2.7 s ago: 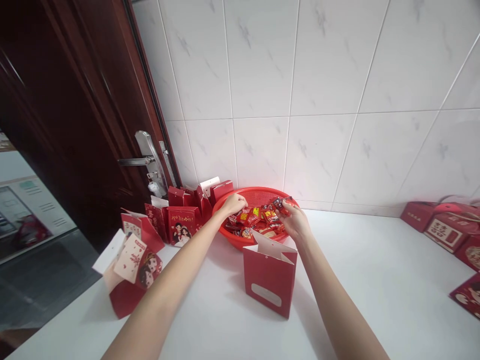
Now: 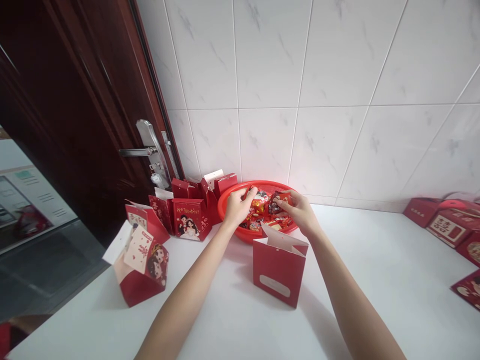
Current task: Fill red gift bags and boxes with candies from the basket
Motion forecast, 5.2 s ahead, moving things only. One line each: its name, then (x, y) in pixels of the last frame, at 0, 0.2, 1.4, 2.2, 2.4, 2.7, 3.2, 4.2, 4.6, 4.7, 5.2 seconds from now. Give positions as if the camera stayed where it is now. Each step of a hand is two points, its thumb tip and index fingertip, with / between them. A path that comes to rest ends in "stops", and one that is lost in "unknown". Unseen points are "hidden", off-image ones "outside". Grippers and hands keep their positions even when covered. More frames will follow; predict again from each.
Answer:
bunch of wrapped candies: (281, 199) (283, 198) (280, 193) (281, 194) (281, 194) (281, 194) (284, 198) (295, 195) (298, 197) (296, 197) (274, 199)
left hand: (257, 188)/(250, 203) (257, 188)/(245, 203) (270, 196)/(269, 199) (263, 191)/(263, 195) (263, 191)/(263, 194) (265, 192)/(264, 195) (256, 191)/(256, 192) (253, 189)/(253, 189) (254, 191)/(256, 190) (255, 191)/(256, 191) (272, 202)/(273, 199)
right hand: (273, 198)/(276, 198) (275, 198)/(279, 196) (285, 193)/(288, 192) (288, 202)/(282, 195) (288, 203)/(282, 194) (289, 205)/(281, 193) (295, 206)/(285, 198) (304, 203)/(296, 193) (300, 203)/(293, 194) (298, 202)/(292, 194) (274, 195)/(269, 193)

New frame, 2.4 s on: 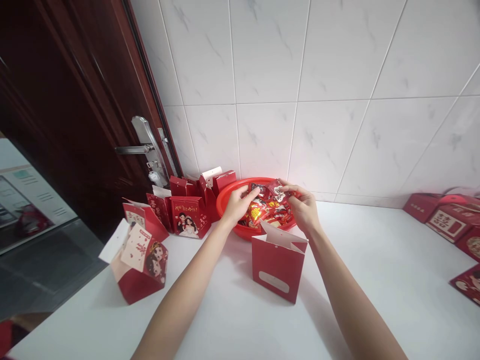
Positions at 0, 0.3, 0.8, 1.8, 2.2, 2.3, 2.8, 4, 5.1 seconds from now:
bunch of wrapped candies: (279, 191) (279, 191) (283, 195) (294, 192) (297, 194) (295, 194) (273, 196) (268, 202) (304, 181)
left hand: (262, 188)/(262, 191) (263, 189)/(263, 192) (254, 188)/(255, 189) (251, 186)/(252, 186) (252, 188)/(254, 187) (253, 188)/(255, 188) (270, 199)/(271, 196) (262, 192)/(263, 182) unknown
right hand: (287, 200)/(280, 191) (288, 202)/(279, 190) (294, 203)/(284, 195) (303, 199)/(295, 190) (299, 200)/(292, 191) (297, 199)/(291, 191) (272, 192)/(267, 190) (271, 195)/(273, 199) (310, 175)/(312, 180)

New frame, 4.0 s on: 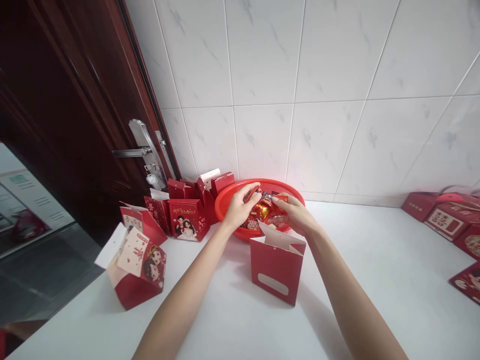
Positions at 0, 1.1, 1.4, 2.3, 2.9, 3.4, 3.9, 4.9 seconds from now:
bunch of wrapped candies: (266, 203) (302, 182) (302, 182) (300, 185) (300, 187) stops
right hand: (269, 196)/(271, 200) (308, 176)/(310, 181) (309, 176)/(312, 181) (306, 178)/(309, 183) (304, 179)/(307, 183) stops

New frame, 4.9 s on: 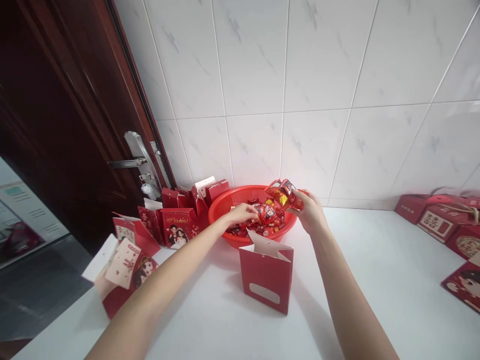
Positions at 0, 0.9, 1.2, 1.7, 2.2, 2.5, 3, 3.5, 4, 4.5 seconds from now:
red gift bag with window: (266, 272) (266, 272) (268, 273) (274, 275) stops
bunch of wrapped candies: (287, 195) (277, 204) (272, 220) (279, 238) (272, 238) (272, 244) (266, 251) (267, 256) (271, 251) (272, 250)
left hand: (260, 217)/(259, 218) (248, 215)/(250, 222) (257, 241)/(261, 242) (264, 262)/(274, 239) (264, 269)/(272, 230) (264, 268)/(274, 230) (263, 265)/(275, 233) (262, 264)/(275, 240) (264, 262)/(275, 237) (264, 261)/(274, 234)
right hand: (290, 188)/(294, 193) (284, 191)/(287, 198) (283, 203)/(285, 209) (285, 227)/(289, 237) (283, 231)/(289, 242) (284, 235)/(291, 242) (289, 246)/(282, 253) (276, 252)/(272, 262) (282, 239)/(281, 248) (282, 244)/(284, 248)

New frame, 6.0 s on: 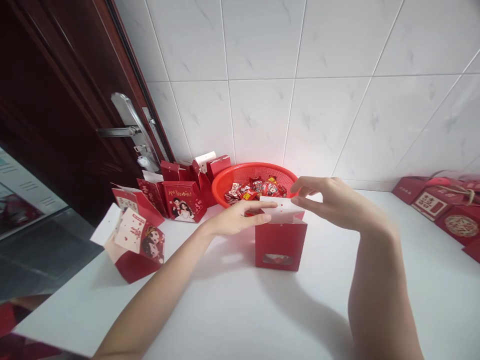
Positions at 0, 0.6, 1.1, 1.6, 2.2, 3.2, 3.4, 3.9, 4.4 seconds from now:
red gift bag with window: (280, 239) (283, 234) (283, 234) (283, 235) (282, 235) (284, 248) stops
left hand: (272, 218)/(277, 205) (271, 219)/(279, 201) (270, 216)/(273, 185) (271, 216)/(275, 192) (271, 216)/(275, 193) (274, 219)/(276, 214) (274, 221)/(275, 217) (276, 219)/(275, 217) (275, 218)/(274, 210)
right hand: (294, 196)/(295, 202) (298, 211)/(290, 198) (299, 210)/(297, 214) (300, 211)/(295, 214) (300, 211)/(294, 213) (301, 218)/(297, 212) (304, 217)/(299, 214) (302, 219)/(302, 214) (301, 220)/(297, 216)

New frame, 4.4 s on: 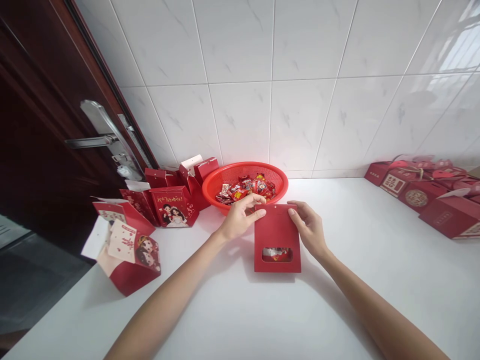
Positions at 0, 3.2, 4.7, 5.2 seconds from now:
red gift bag with window: (277, 238) hidden (433, 226) (433, 226)
red and cream cartoon couple gift bag: (125, 254) (122, 256) (249, 251) (245, 252)
left hand: (266, 210)/(265, 204) (94, 251)/(78, 246) (229, 209)/(232, 204) (223, 198)/(228, 205)
right hand: (290, 209)/(286, 207) (382, 208)/(377, 197) (280, 218)/(271, 232) (267, 229)/(272, 244)

